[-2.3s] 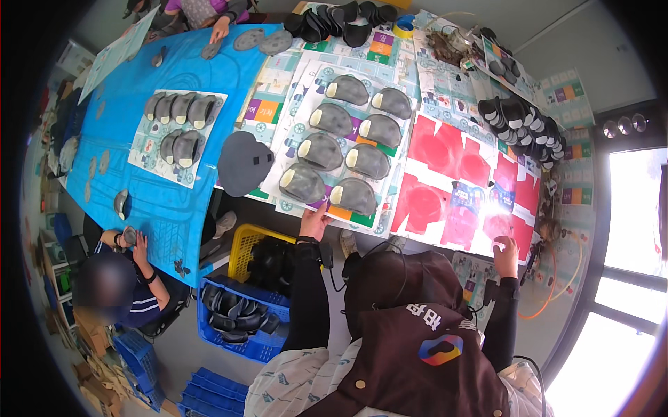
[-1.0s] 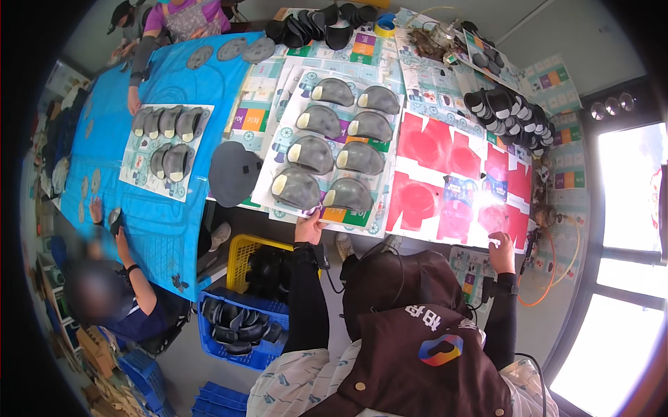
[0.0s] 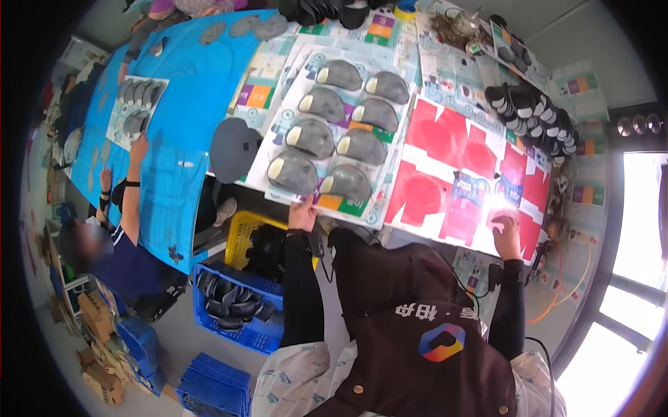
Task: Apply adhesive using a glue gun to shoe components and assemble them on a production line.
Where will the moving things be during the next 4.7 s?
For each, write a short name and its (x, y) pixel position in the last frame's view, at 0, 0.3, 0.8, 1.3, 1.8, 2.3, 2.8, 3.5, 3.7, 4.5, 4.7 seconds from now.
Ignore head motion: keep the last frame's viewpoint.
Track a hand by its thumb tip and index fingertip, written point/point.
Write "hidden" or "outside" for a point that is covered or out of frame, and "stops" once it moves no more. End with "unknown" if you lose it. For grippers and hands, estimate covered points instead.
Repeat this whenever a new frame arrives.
printed board with eight gray shoe pieces: (336, 133) (346, 135) (287, 115) (181, 118) (166, 120) stops
left hand: (310, 194)/(309, 188) (313, 202)/(311, 194) (275, 194)/(268, 184) (207, 165)/(205, 161) (188, 147)/(186, 144) (190, 126)/(191, 121) (203, 127)/(214, 124) (168, 211)/(224, 134) (217, 217)/(296, 142) (182, 315)/(178, 288) (180, 317)/(176, 290)
right hand: (498, 230)/(497, 222) (492, 230)/(491, 222) (490, 214)/(488, 206) (482, 209)/(480, 201) (469, 201)/(467, 193) (454, 193)/(452, 186) (423, 185)/(423, 179) (370, 174)/(381, 176) (382, 196)/(393, 192) (413, 226)/(409, 211) (395, 235)/(393, 220)

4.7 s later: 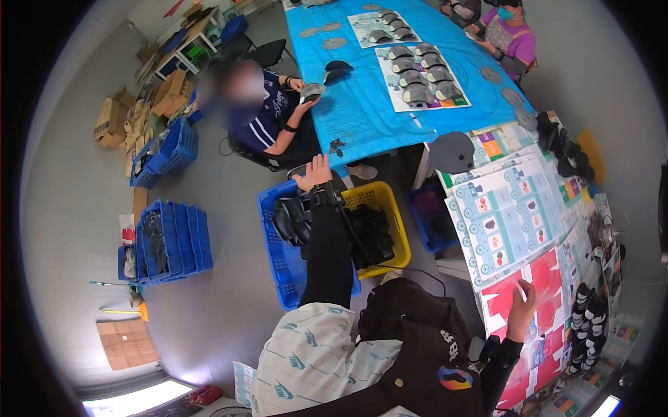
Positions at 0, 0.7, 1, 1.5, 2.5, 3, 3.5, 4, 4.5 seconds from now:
left hand: (290, 177)/(308, 161) (347, 159)/(375, 160) (467, 222)/(497, 233) (506, 301)/(512, 309) (544, 369)/(557, 352) (416, 230)/(440, 214) (449, 267)/(471, 252) (437, 247)/(460, 240) (435, 246)/(474, 250)
right hand: (517, 290)/(521, 282) (485, 262)/(497, 248) (467, 229)/(483, 217) (525, 294)/(524, 284) (568, 363)/(583, 341) (532, 362)/(537, 349) (542, 354)/(548, 335) (545, 346)/(545, 332) (432, 334)/(439, 291)

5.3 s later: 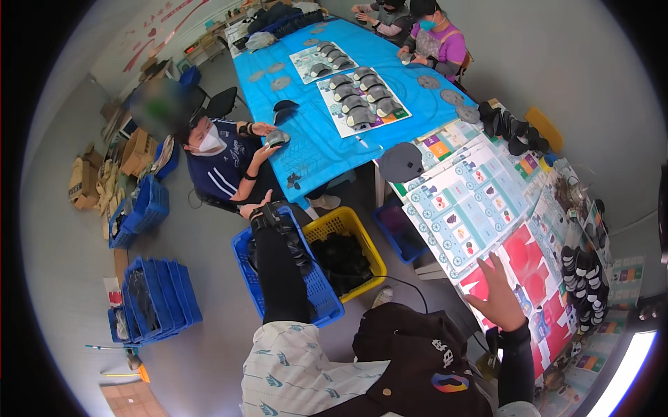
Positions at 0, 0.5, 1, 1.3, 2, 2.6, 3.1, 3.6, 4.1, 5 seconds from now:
left hand: (249, 189)/(257, 196) (249, 169)/(267, 161) (336, 199)/(365, 199) (489, 291)/(518, 295) (502, 346)/(519, 334) (397, 286)/(412, 272) (450, 305)/(451, 300) (461, 329)/(458, 324) (434, 325)/(450, 308) (505, 355)/(505, 345)
right hand: (467, 300)/(481, 261) (476, 307)/(490, 282) (461, 302)/(478, 276) (505, 302)/(522, 274) (519, 345)/(522, 321) (532, 321)/(504, 311) (547, 310)/(542, 306) (573, 268)/(572, 274) (575, 268)/(571, 274) (545, 353)/(547, 345)

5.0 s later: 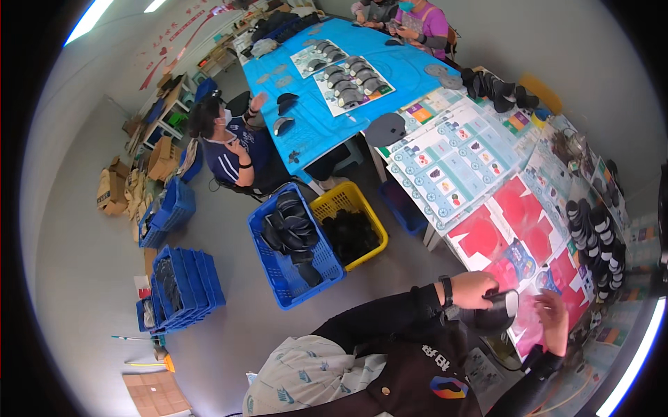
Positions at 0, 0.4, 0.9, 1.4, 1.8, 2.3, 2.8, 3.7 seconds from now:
black glue spray gun: hidden hidden (538, 375) (534, 376) (531, 377) (538, 370) (544, 370) (544, 332)
black shoe piece with white tab: (495, 311) (451, 293) (516, 321) (533, 319) (534, 321) (545, 312) (556, 305) (532, 321)
left hand: (490, 305)/(491, 293) (440, 294)/(436, 289) (500, 315)/(502, 303) (523, 314)/(526, 303) (521, 315)/(524, 305) (534, 306)/(534, 304) (544, 301)/(546, 300) (520, 310)/(522, 304)
right hand: (544, 310)/(546, 300) (520, 391)/(519, 392) (526, 380)/(541, 381) (535, 381)/(546, 383) (525, 378)/(538, 380) (537, 380)/(544, 371) (545, 377)/(549, 370) (546, 339)/(547, 336)

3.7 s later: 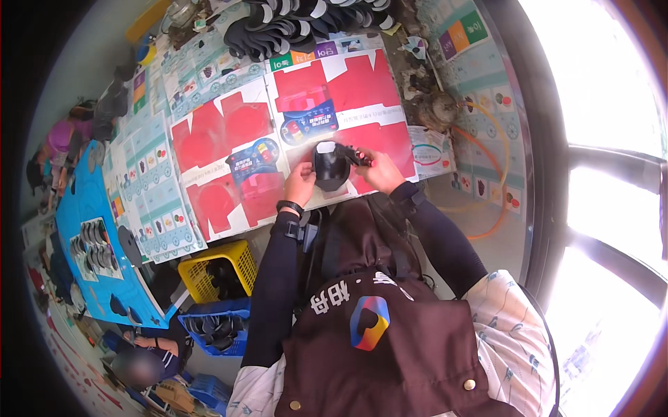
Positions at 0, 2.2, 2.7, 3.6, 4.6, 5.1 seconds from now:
black glue spray gun: (354, 156) (371, 175) (364, 170) (361, 150) (354, 168) (356, 172)
left hand: (314, 172)/(310, 164) (322, 172)/(319, 164) (308, 170)/(307, 165) (274, 194)/(275, 188) (268, 201)/(269, 196) (286, 178)/(287, 174)
right hand: (359, 167)/(359, 160) (379, 190)/(378, 183) (369, 182)/(368, 175) (362, 165)/(359, 163) (359, 181)/(356, 180) (365, 182)/(361, 176)

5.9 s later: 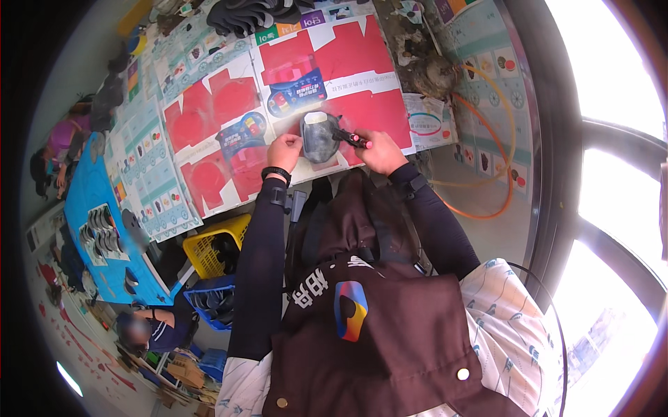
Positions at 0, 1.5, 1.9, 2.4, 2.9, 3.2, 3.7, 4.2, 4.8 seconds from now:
black glue spray gun: (350, 138) (367, 143) (372, 169) (388, 170) (378, 135) (356, 135) (336, 123) (334, 121) (344, 124)
black shoe piece with white tab: hidden hidden hidden (245, 19) (303, 165) (313, 136) stops
left hand: (299, 138)/(298, 139) (152, 130)/(154, 131) outside (235, 22)/(232, 14) (294, 156)/(287, 143) (305, 129)/(294, 121) (299, 142)/(293, 137) (302, 143)/(298, 136) (303, 142)/(300, 135)
right hand: (356, 148)/(354, 142) (363, 161)/(361, 146) (368, 189)/(368, 175) (383, 188)/(389, 172) (383, 153)/(380, 143) (365, 149)/(362, 139) (341, 138)/(341, 127) (341, 133)/(342, 123) (352, 135)/(351, 126)

